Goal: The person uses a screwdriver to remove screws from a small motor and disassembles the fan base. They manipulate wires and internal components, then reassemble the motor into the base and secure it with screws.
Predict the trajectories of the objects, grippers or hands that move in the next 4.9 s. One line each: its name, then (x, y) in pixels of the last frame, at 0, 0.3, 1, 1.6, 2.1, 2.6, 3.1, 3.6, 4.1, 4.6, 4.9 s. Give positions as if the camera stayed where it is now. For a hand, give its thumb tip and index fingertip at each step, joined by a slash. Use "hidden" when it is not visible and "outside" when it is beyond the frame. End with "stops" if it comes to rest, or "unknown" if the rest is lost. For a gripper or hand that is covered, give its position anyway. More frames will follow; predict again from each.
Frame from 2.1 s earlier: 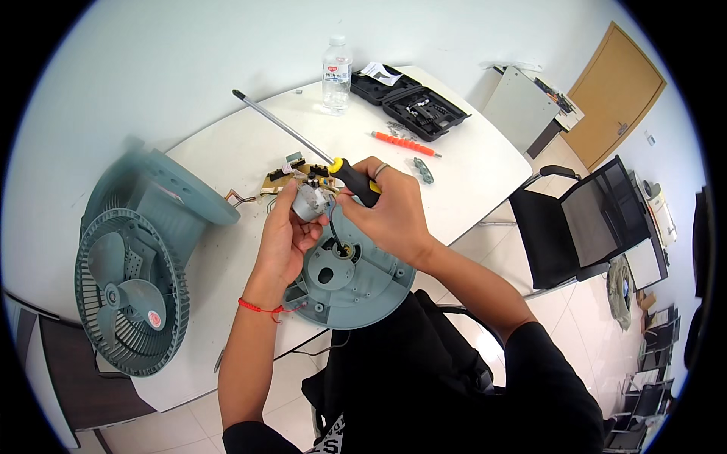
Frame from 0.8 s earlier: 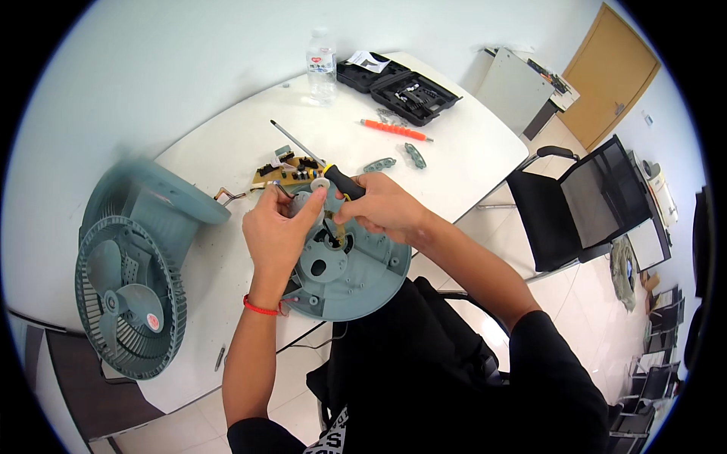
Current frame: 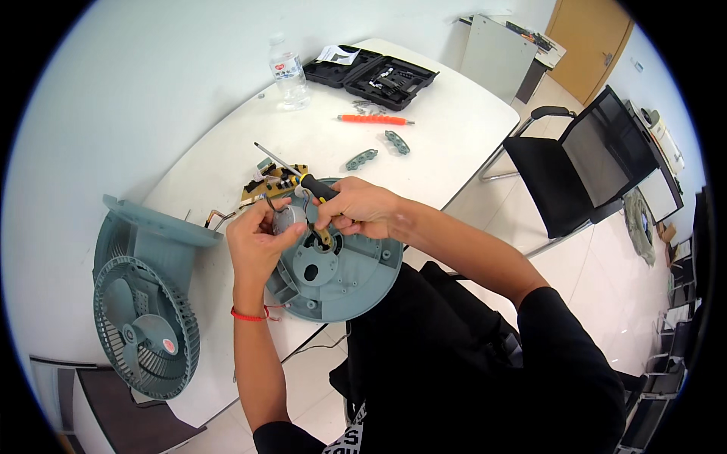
black and yellow screwdriver: (302, 178) (298, 175) (298, 172) (298, 176) (312, 160) (357, 149) (315, 129) (302, 159) (330, 118) (313, 117) (314, 119)
small round silver motor with brass-colored link arm: (291, 221) (291, 220) (280, 212) (282, 216) (262, 205) (262, 216) (247, 208) (243, 204) (251, 205) (261, 204) (263, 205)
left hand: (300, 225)/(285, 205) (303, 230)/(286, 204) (291, 220)/(276, 198) (290, 237)/(273, 201) (275, 215)/(274, 213) (248, 208)/(263, 220) (227, 207)/(252, 205) (222, 203)/(250, 202) (231, 205)/(258, 204) (241, 210)/(268, 205) (242, 210)/(268, 203)
right hand: (317, 223)/(321, 208) (315, 221)/(313, 204) (301, 209)/(308, 206) (301, 206)/(308, 207) (324, 179)/(325, 183) (378, 132)/(385, 116) (323, 85)/(326, 88) (300, 117)/(310, 113) (352, 74)/(347, 84) (350, 77)/(334, 85) (349, 78)/(334, 85)

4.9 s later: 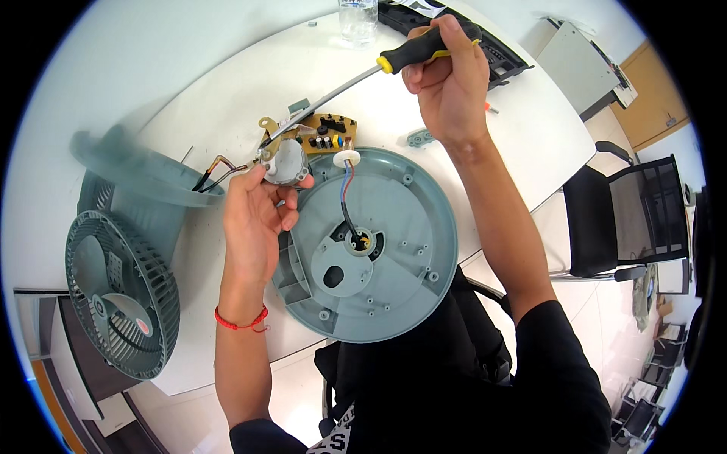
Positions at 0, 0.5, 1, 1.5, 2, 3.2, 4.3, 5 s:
black and yellow screwdriver: (386, 64) (386, 66) (388, 70) (389, 70) (398, 74) (398, 79) stops
right hand: (456, 28)/(429, 28) (455, 29)/(425, 33) (455, 33)/(427, 27) (458, 31)/(427, 30) (481, 33)/(445, 27) (496, 35)/(465, 36) (498, 63)/(465, 23) (497, 57)/(466, 28)

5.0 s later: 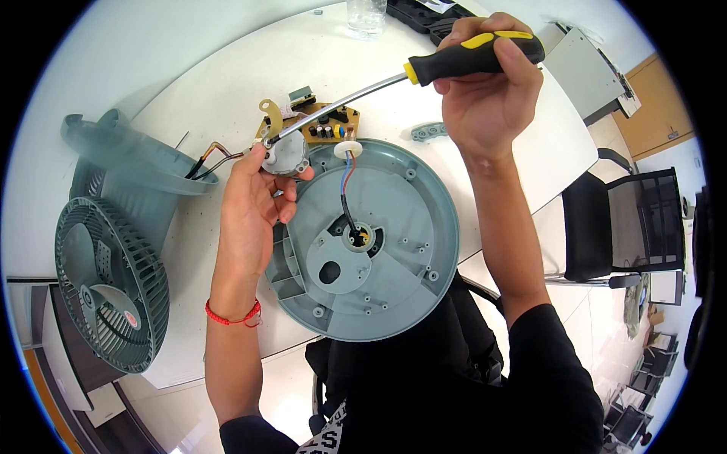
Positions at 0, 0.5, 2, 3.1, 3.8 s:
black and yellow screwdriver: (411, 73) (410, 69) (438, 74) (460, 83) (336, 137)
small round silver motor with brass-colored link arm: (285, 152) (287, 152) (294, 151) (304, 152) (308, 157)
left hand: (253, 142)/(292, 152) (256, 144)/(294, 148) (273, 150)/(299, 154) (329, 169)/(303, 158) (327, 171)/(307, 167)
right hand: (517, 55)/(487, 23) (511, 40)/(477, 21) (537, 50)/(508, 29) (561, 50)/(532, 32) unknown

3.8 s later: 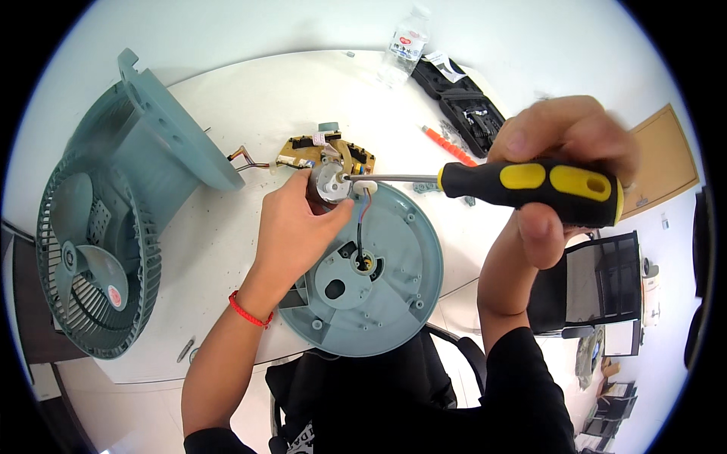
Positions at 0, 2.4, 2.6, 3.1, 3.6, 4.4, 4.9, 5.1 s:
black and yellow screwdriver: (445, 178) (481, 111) (475, 106) (471, 104) (469, 113) (451, 141) (440, 125) (447, 127)
left hand: (345, 202)/(325, 194) (345, 200)/(328, 182) (346, 200)/(328, 183) (354, 199)/(326, 184) (356, 199)/(325, 191) (356, 199)/(330, 184) (350, 192)/(324, 176) (350, 193)/(324, 176)
right hand: (522, 238)/(581, 136) (592, 84)/(601, 34) (590, 84)/(598, 36) (591, 78)/(593, 35) (595, 81)/(595, 45) (617, 200)/(551, 35) (534, 52)/outside (585, 117)/(569, 48)

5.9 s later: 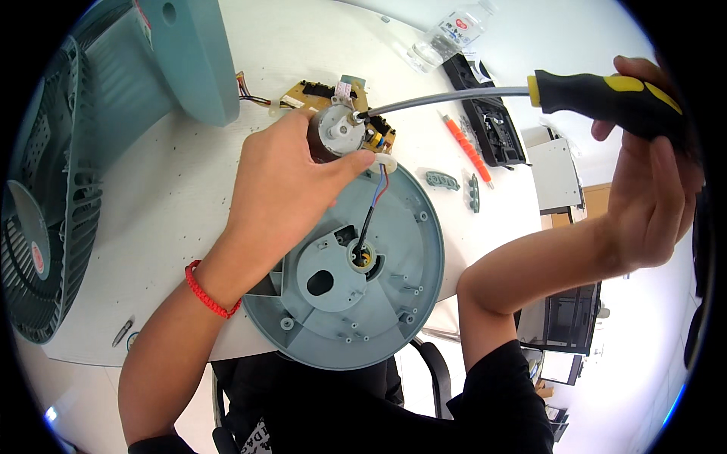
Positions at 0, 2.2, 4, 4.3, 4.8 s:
left hand: (364, 157)/(328, 151) (363, 143)/(330, 128) (356, 148)/(327, 133) stops

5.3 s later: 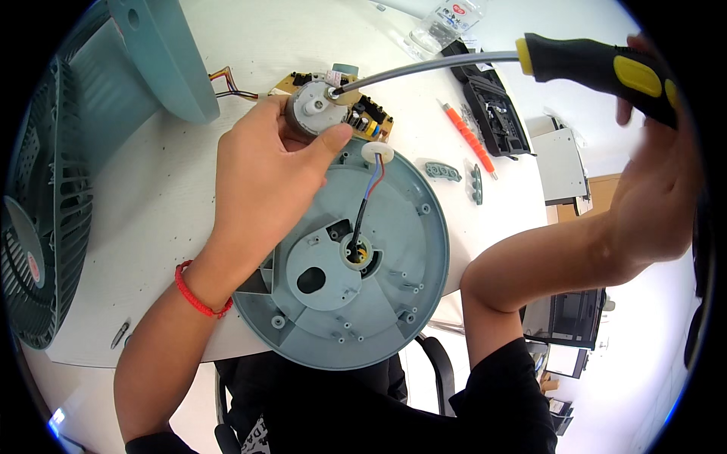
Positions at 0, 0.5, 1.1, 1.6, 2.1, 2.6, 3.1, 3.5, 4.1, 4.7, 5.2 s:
black and yellow screwdriver: (524, 56) (542, 66) (544, 68) (536, 73) (553, 108) (553, 86) (553, 63) (591, 78) (580, 69) stops
small round silver motor with brass-colored link arm: (317, 110) (322, 110) (326, 112) (323, 109) (329, 113) (329, 114) (341, 100) (328, 102) (330, 106) (331, 110) (337, 112)
left hand: (346, 133)/(318, 130) (350, 132)/(319, 127) (349, 139)/(321, 131) (347, 137)/(320, 121) (345, 135)/(322, 108) (344, 136)/(324, 121) (351, 130)/(332, 101) (342, 117)/(332, 111) (340, 118)/(339, 121) (329, 111)/(339, 120) (322, 117)/(341, 111)

